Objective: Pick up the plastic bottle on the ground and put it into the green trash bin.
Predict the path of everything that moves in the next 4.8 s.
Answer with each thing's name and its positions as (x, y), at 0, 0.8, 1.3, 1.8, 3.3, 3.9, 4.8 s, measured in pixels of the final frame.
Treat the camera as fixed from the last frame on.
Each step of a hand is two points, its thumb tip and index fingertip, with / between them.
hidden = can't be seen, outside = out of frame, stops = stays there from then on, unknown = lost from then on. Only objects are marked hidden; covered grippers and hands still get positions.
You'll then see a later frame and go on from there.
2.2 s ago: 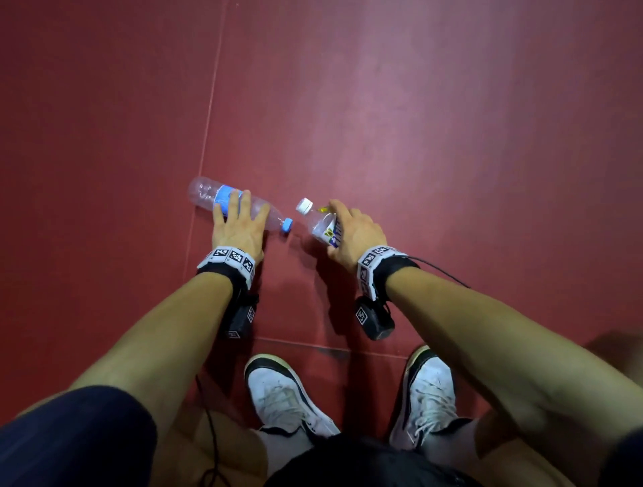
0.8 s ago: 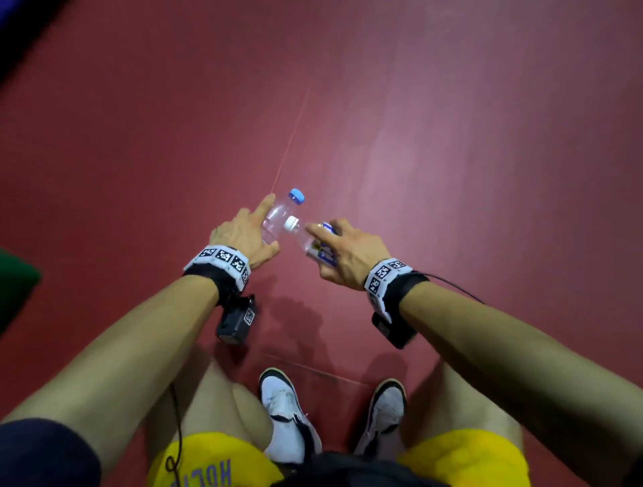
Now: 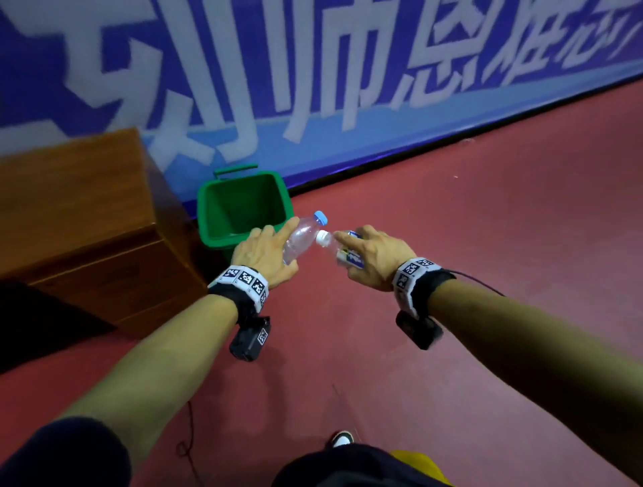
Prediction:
clear bottle with blue cap and light blue label: (286, 248) (231, 226) (224, 182) (223, 162) hidden hidden hidden
small bottle with white cap and dark blue label: (352, 251) (286, 182) (253, 144) (226, 146) hidden hidden hidden
left hand: (292, 262)/(292, 220) (243, 229)/(245, 201) (230, 190)/(240, 166) (207, 165)/(204, 139) outside outside outside
right hand: (345, 270)/(335, 234) (288, 192)/(275, 172) (257, 154)/(242, 132) (224, 135)/(219, 123) outside outside outside

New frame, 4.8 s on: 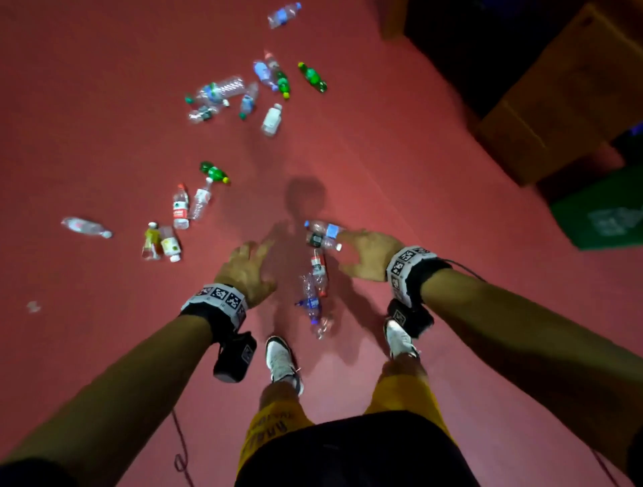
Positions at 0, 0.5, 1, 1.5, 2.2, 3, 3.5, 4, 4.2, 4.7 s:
clear bottle with indigo cap and label: (310, 298) (310, 298) (310, 298) (311, 297) (313, 272) (458, 249) (513, 289) (604, 263) outside outside
small cola bottle with red cap: (323, 327) (323, 327) (323, 327) (325, 323) (335, 286) (503, 275) (619, 374) outside outside outside
left hand: (275, 280)/(266, 240) (297, 298)/(302, 270) (315, 305)/(316, 281) (315, 305)/(313, 287) (320, 284)/(312, 255) (482, 258)/(479, 155) (524, 308)/outside (611, 287)/outside outside outside
right hand: (343, 263)/(338, 231) (338, 309)/(351, 293) (331, 311)/(338, 300) (320, 319)/(325, 310) (324, 287)/(329, 275) (477, 282)/(541, 229) (571, 391)/outside outside outside outside

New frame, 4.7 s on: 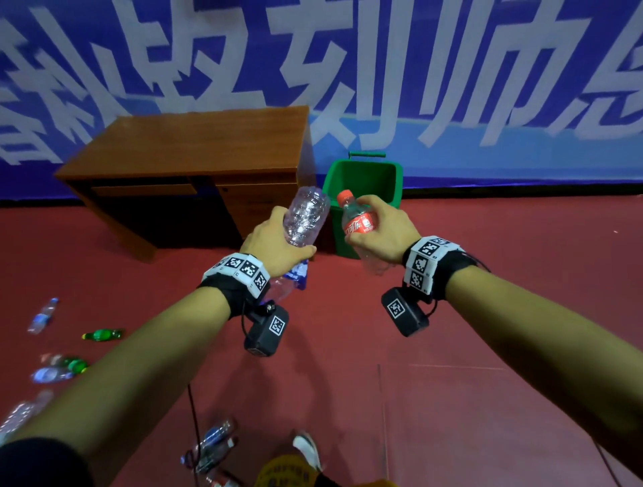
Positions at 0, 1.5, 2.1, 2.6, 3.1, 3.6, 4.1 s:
clear bottle with indigo cap and label: (296, 241) (368, 120) hidden hidden hidden hidden hidden
small cola bottle with red cap: (363, 229) (382, 130) hidden hidden hidden hidden hidden
left hand: (315, 249)/(291, 222) (355, 107)/(336, 100) (320, 159)/(301, 150) (251, 284)/(218, 281) (160, 405)/(120, 417) (70, 459)/(28, 469) outside/(18, 478)
right hand: (348, 237)/(357, 203) (376, 105)/(378, 95) (333, 144)/(321, 128) (270, 252)/(244, 234) (194, 338)/(166, 323) (109, 389)/(82, 377) (79, 423)/(61, 401)

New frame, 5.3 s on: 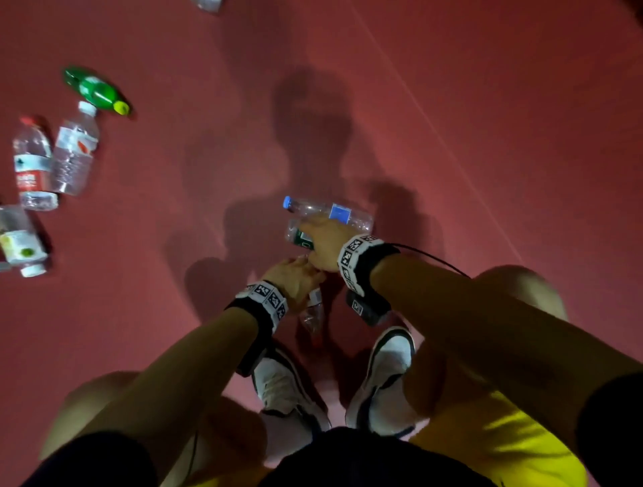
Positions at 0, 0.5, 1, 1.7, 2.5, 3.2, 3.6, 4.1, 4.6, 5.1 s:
water bottle with red cap and red-white label: (312, 304) (293, 303) (261, 288) (257, 137) hidden hidden hidden hidden hidden hidden
clear bottle with white cap and dark green label: (311, 240) (314, 245) (316, 248) (363, 158) hidden hidden hidden hidden hidden hidden
left hand: (305, 301)/(324, 278) (283, 302)/(301, 281) (265, 303)/(259, 270) (284, 148)/(254, 136) unknown
right hand: (313, 252)/(300, 232) (314, 256)/(309, 229) (311, 269)/(313, 234) (351, 180)/(371, 150) unknown

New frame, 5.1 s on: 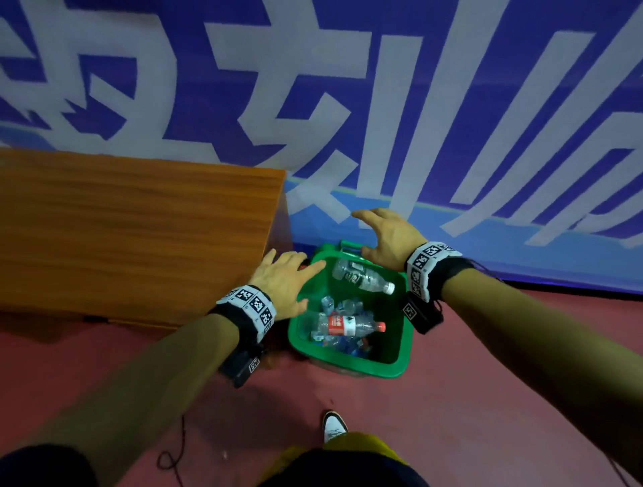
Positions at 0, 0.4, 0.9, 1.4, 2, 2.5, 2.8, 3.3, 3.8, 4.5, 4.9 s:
left hand: (309, 298)/(323, 256) (192, 379)/(191, 330) outside outside unknown
right hand: (362, 250)/(357, 212) (269, 319)/(255, 285) outside outside unknown

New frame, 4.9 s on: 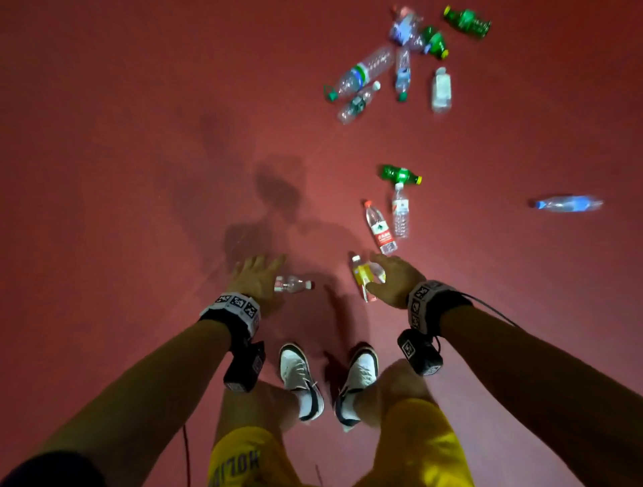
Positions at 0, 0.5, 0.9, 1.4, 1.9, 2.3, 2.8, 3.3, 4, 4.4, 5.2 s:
clear bottle with white cap and pale label: (283, 284) (283, 284) (281, 289) (324, 266) (359, 249) (616, 113) hidden hidden hidden hidden outside
bottle with yellow label and white cap: (364, 278) (364, 278) (369, 273) (368, 265) (411, 242) outside hidden hidden hidden hidden hidden
left hand: (283, 297)/(282, 252) (287, 294)/(290, 269) (289, 297)/(294, 276) (333, 272)/(325, 258) (374, 252)/(362, 235) outside unknown
right hand: (370, 286)/(373, 258) (346, 287)/(354, 268) (355, 285)/(361, 260) (359, 275)/(368, 251) (396, 256)/(426, 222) outside unknown

